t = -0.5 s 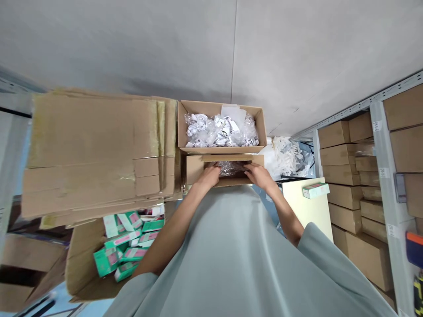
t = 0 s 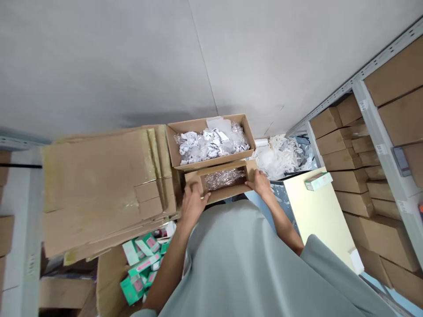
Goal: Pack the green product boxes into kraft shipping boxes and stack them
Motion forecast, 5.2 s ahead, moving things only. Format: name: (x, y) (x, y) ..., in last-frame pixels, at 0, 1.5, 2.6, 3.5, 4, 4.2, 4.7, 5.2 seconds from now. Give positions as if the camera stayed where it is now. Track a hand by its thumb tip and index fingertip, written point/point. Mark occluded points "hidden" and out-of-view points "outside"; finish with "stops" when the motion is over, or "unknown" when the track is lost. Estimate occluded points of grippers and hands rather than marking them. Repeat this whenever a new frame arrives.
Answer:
small kraft shipping box: (223, 180) (317, 226) (332, 228) (329, 228) stops
green product box: (319, 181) (319, 181) (325, 181) (346, 243) (329, 229) (328, 227) (335, 234) (331, 232)
clear bubble wrap: (224, 179) (323, 226) (327, 224) (327, 224) hidden hidden hidden hidden
left hand: (206, 192)/(200, 183) (312, 215)/(313, 207) (325, 189)/(319, 182) (334, 231)/(343, 230) (320, 218)/(324, 218) (318, 217)/(322, 217) (326, 221)/(332, 219) (317, 215)/(320, 204)
right hand: (248, 182)/(254, 173) (334, 253)/(334, 253) (359, 266)/(353, 263) (345, 260)/(354, 248) (332, 242)/(332, 234) (333, 239)/(330, 232) (340, 244)/(339, 237) (336, 251)/(337, 251)

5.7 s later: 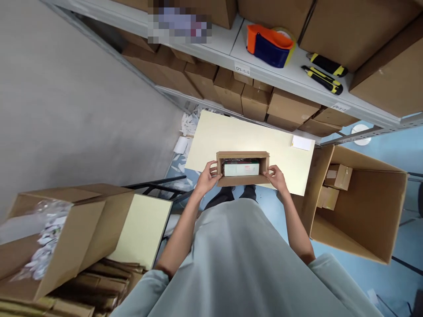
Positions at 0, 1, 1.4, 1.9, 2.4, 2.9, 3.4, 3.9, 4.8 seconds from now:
small kraft shipping box: (242, 168) (82, 277) (48, 289) outside stops
green product box: (241, 169) (97, 270) (75, 273) (19, 306) (19, 306) (19, 306) (19, 306) hidden hidden
clear bubble wrap: hidden (105, 249) (86, 255) hidden hidden hidden hidden hidden hidden
white foam sheet: (20, 228) (20, 228) (20, 228) outside (11, 228) (6, 232) outside (57, 284) (96, 255)
left hand: (221, 174)/(217, 162) (106, 273)/(103, 262) (98, 271)/(98, 267) outside outside outside outside (49, 306)/(13, 297) (96, 267)/(107, 253)
right hand: (263, 171)/(268, 170) (130, 234)/(147, 217) (101, 236)/(114, 224) outside outside outside outside (80, 280)/(74, 286) unknown

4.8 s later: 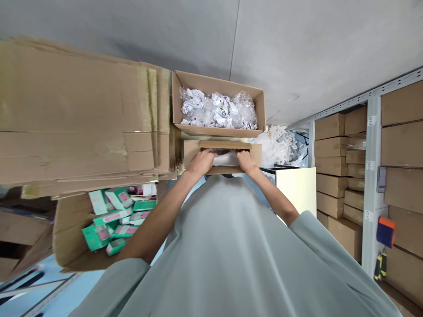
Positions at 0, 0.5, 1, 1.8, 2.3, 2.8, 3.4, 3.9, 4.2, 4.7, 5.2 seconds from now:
small kraft shipping box: (224, 157) (224, 157) (224, 157) (221, 161) (238, 174) (299, 207) (320, 225) (329, 228) (327, 228) (323, 226) (327, 225)
white foam sheet: (225, 159) (225, 159) (225, 159) (222, 161) (236, 174) (295, 207) (323, 227) (341, 235) stops
crumpled white paper wad: hidden hidden (231, 117) (224, 160) (239, 174) (296, 208) (318, 225) (331, 229) stops
left hand: (213, 160)/(219, 159) (209, 138)/(212, 129) (212, 145)/(213, 133) (206, 165)/(191, 152) (217, 170)/(212, 155) (277, 189)/(277, 178) (306, 204)/(305, 195) (312, 215)/(317, 212) (305, 223)/(308, 216) (298, 219)/(308, 209) (313, 212)/(320, 200)

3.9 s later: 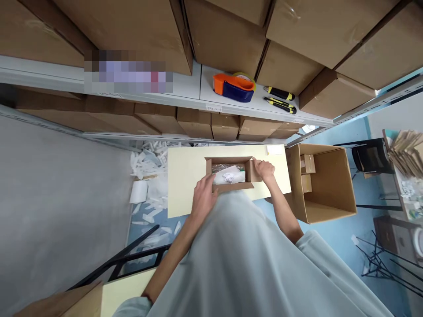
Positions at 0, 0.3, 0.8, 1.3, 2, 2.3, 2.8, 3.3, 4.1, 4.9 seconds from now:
orange and blue tape dispenser: (234, 86) (234, 86) (234, 86) (234, 86) (234, 86) (234, 86) (226, 83) (230, 90) (218, 184) (210, 211)
left hand: (216, 188)/(216, 175) (230, 192)/(226, 177) (227, 197)/(218, 175) (217, 180)/(202, 163) (212, 172)/(212, 168) (208, 173)/(212, 167) (226, 109)/(230, 108) (214, 136)/(219, 135) (202, 202)/(201, 194) (180, 217)/(185, 220)
right hand: (254, 158)/(261, 168) (247, 166)/(251, 170) (248, 164)/(247, 158) (245, 164)/(247, 157) (246, 173)/(244, 167) (245, 167)/(242, 165) (236, 94)/(235, 81) (237, 105)/(238, 91) (210, 200)/(213, 187) (219, 217)/(223, 211)

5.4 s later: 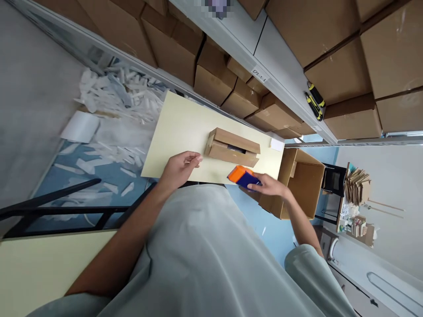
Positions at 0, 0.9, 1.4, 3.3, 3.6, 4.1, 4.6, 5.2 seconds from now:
small kraft shipping box: (233, 148) (228, 145) (229, 147) (228, 150) (258, 149) (254, 154) (249, 151) (236, 147)
orange and blue tape dispenser: (245, 178) (244, 148) (242, 148) hidden (266, 158) (290, 63) (283, 72) (283, 72)
left hand: (204, 157)/(199, 160) (207, 136)/(203, 141) (211, 140)/(208, 142) (208, 140)/(205, 139) (256, 146)/(255, 141) (286, 101)/(295, 79) (229, 130)/(220, 114) (227, 145)/(211, 143)
right hand: (247, 186)/(249, 185) (241, 150)/(250, 153) (237, 150)/(250, 153) unknown

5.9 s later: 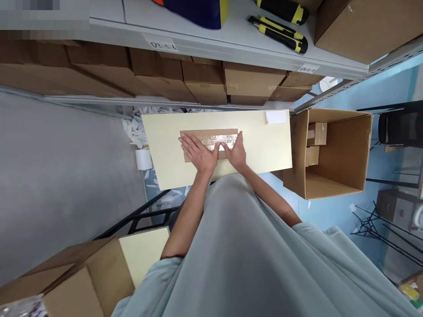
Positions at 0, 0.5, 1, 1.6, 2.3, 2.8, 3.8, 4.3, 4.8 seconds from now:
small kraft shipping box: (210, 144) (211, 144) (207, 130) (196, 141) stops
orange and blue tape dispenser: (195, 11) (195, 11) (195, 11) (195, 11) outside (219, 138) (242, 170) (261, 178) (249, 201)
left hand: (219, 142)/(190, 133) (191, 145)/(182, 136) (180, 148)/(176, 139) (157, 137)/(147, 124) (176, 61)/(170, 33) (210, 158)/(211, 155) (225, 188)/(227, 176) (242, 212)/(252, 203) (219, 246)/(225, 242)
right hand: (224, 141)/(240, 130) (234, 139)/(238, 134) (233, 145)/(234, 140) (219, 131)/(227, 117) outside (215, 153)/(218, 147) (247, 177)/(244, 174) (264, 179)/(262, 179) (258, 196)/(255, 198)

